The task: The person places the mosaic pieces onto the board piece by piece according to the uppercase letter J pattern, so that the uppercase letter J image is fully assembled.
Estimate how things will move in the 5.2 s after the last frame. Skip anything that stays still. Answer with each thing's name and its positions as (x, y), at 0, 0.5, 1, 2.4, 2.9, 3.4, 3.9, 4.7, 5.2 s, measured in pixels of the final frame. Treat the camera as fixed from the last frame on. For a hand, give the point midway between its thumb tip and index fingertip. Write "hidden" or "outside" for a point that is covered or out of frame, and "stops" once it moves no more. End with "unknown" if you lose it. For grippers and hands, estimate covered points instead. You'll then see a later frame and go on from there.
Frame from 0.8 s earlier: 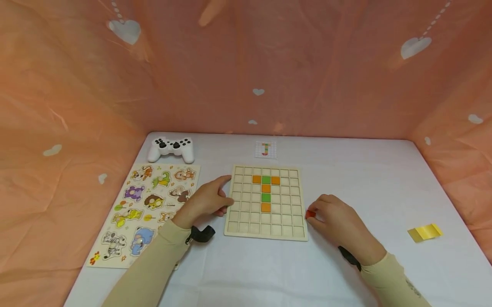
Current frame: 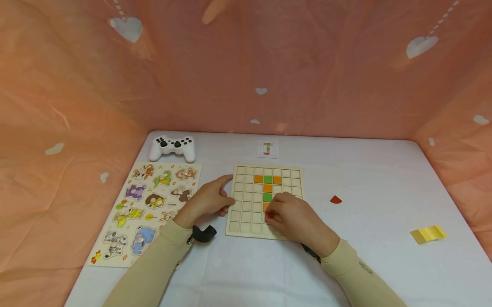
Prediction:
red quarter-circle mosaic piece: (336, 200) (336, 200) (336, 200) (335, 199) (339, 201) (333, 201) (291, 199) (257, 214) (256, 216)
right hand: (264, 220) (263, 220) (264, 220) (329, 202) (336, 205) (330, 206) (289, 205) (256, 217) (255, 219)

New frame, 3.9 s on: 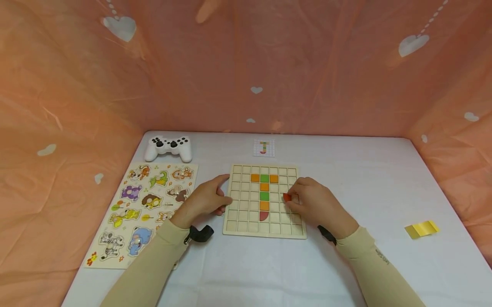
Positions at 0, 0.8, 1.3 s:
red quarter-circle mosaic piece: (288, 197) (254, 213) (253, 214)
right hand: (286, 203) (253, 216) (252, 217)

